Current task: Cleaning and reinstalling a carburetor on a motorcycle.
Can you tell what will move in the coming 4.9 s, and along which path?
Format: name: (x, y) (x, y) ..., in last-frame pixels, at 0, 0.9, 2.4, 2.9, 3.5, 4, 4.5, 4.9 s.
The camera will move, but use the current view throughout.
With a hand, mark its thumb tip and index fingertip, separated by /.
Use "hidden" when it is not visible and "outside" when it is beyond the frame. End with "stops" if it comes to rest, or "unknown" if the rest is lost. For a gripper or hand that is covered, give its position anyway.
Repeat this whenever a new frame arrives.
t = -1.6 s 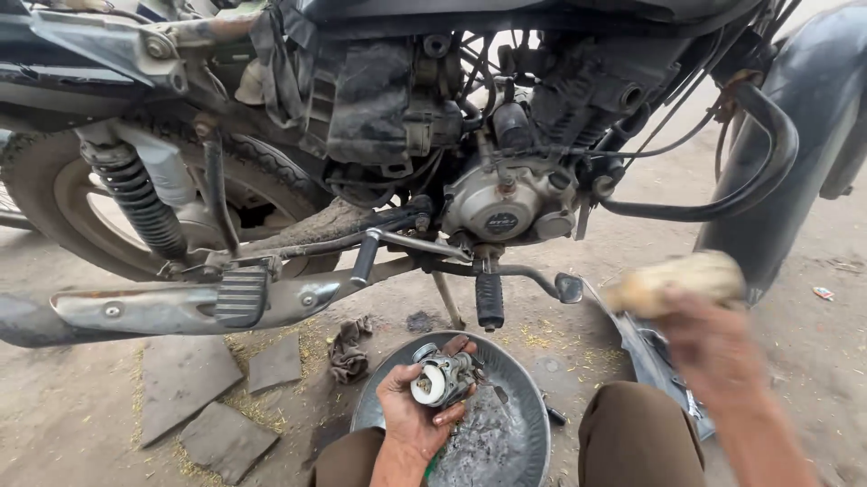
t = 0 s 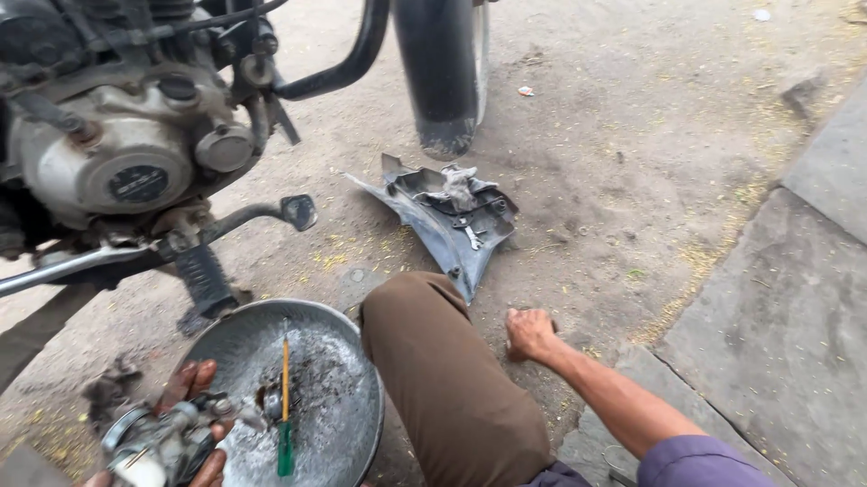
carburetor body with white float: (160, 444) outside (243, 468) (248, 465) stops
left hand: outside/(70, 398) outside/(208, 438) (227, 464)/(239, 443) (224, 471)/(247, 431) (228, 471)/(244, 437) (219, 463)/(238, 461) (210, 467)/(234, 460) (217, 464)/(235, 460)
right hand: (515, 341)/(521, 321) (242, 396)/(243, 400) (240, 450)/(240, 440) (253, 439)/(260, 435) (257, 438)/(264, 433) (258, 433)/(258, 428) stops

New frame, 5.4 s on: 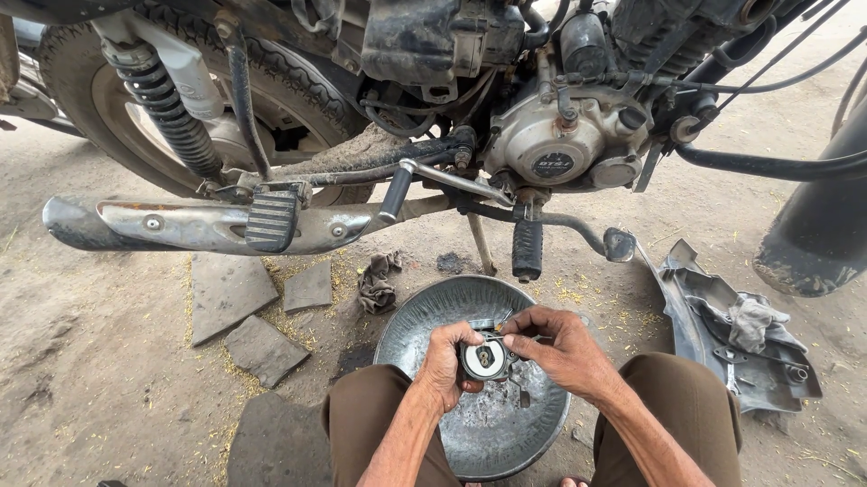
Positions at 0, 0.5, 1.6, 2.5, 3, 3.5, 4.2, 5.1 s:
left hand: (474, 332)/(486, 344) (467, 325)/(478, 337) (467, 326)/(478, 337) (481, 341)/(486, 349) (477, 335)/(480, 342) (478, 333)/(477, 342) (466, 323)/(482, 329) (470, 321)/(484, 324)
right hand: (508, 343)/(506, 336) (490, 378)/(504, 322) (505, 364)/(500, 330) (509, 342)/(510, 346) (511, 338)/(511, 343) (506, 339)/(508, 345) (483, 375)/(511, 313) (481, 364)/(506, 328)

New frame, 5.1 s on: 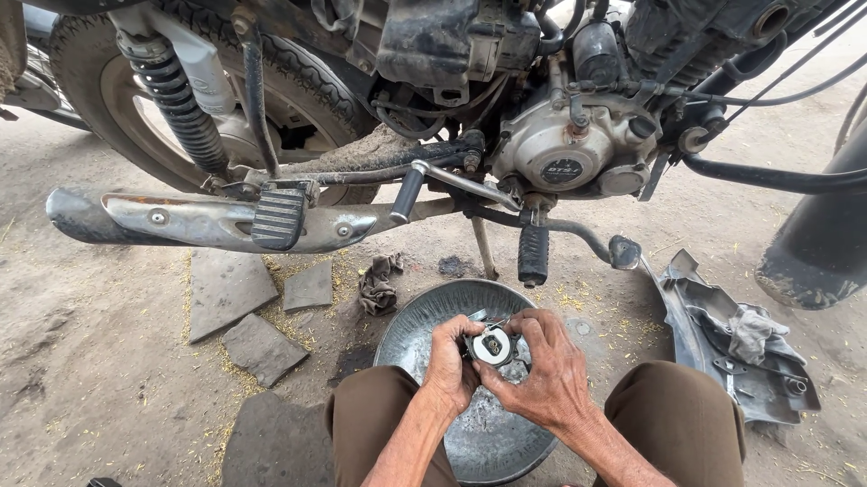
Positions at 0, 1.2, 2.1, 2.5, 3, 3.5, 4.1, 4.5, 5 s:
left hand: (473, 323)/(487, 327) (476, 323)/(488, 328) (476, 323)/(489, 328) (471, 320)/(486, 328) (477, 324)/(486, 329) (476, 324)/(487, 328) (480, 327)/(486, 338) (484, 329)/(486, 339) (484, 339)/(500, 342)
right hand: (484, 366)/(510, 330) (484, 366)/(513, 323) (482, 369)/(513, 324) (485, 368)/(510, 330) (486, 369)/(511, 328) (483, 369)/(513, 325) (513, 334)/(510, 333) (516, 339)/(514, 338) (525, 332)/(517, 338)

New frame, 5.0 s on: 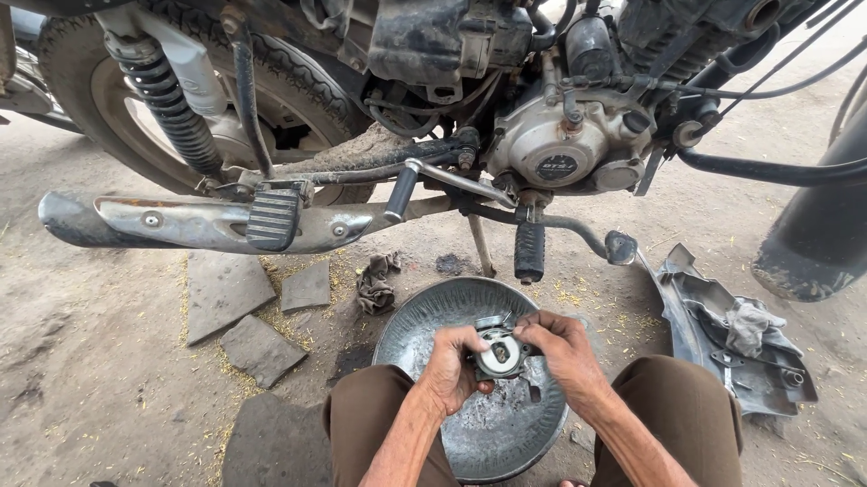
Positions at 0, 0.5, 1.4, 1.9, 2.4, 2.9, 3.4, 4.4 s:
carburetor body with white float: (500, 352) (501, 353) (488, 356) (487, 362) (488, 361) (491, 363) (489, 363) (493, 252)
left hand: (481, 339)/(498, 341) (484, 333)/(490, 338) (476, 336)/(481, 344) (479, 341)/(482, 348) (479, 340)/(483, 346) (484, 343)/(489, 347) (484, 332)/(499, 336) (532, 289)/(527, 234)
right hand: (522, 331)/(514, 337) (523, 334)/(518, 338) (511, 343)/(513, 342) (508, 349)/(513, 342) (508, 349)/(511, 345) (509, 351)/(510, 348) (507, 354)/(506, 348) (525, 342)/(529, 310)

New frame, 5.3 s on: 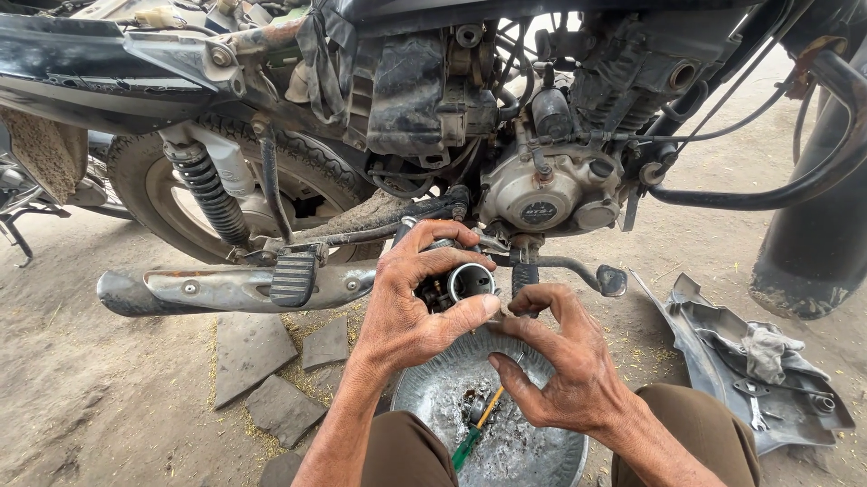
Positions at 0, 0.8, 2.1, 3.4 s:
carburetor body with white float: (463, 285) (464, 287) (433, 305) (457, 185)
left hand: (488, 307)/(487, 265) (487, 309)/(486, 270) (403, 258)/(437, 268) (487, 202)/(468, 164)
right hand: (499, 367)/(500, 329) (494, 367)/(494, 327) (513, 363)/(527, 329) (477, 305)/(475, 251)

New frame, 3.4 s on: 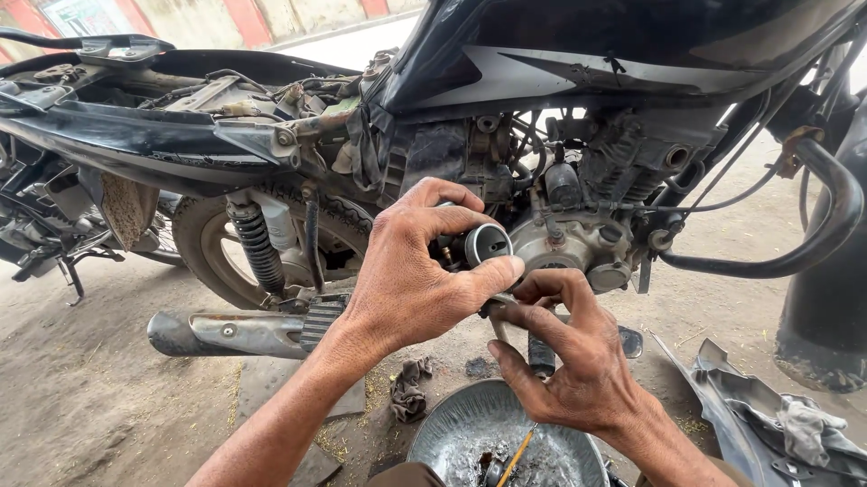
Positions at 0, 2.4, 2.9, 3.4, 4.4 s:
carburetor body with white float: (481, 250) outside (321, 435) (480, 414) (475, 421)
metal carburetor float bowl: (494, 473) (472, 445) (485, 446) (557, 425) (539, 394)
left hand: (507, 266)/(491, 234) outside (288, 424)/(311, 419) (451, 389)/(472, 396) (445, 389)/(467, 400)
right hand: (496, 356)/(495, 307) (473, 467)/(486, 426) (476, 465)/(487, 435) (554, 427)/(549, 404) (559, 361)/(538, 366)

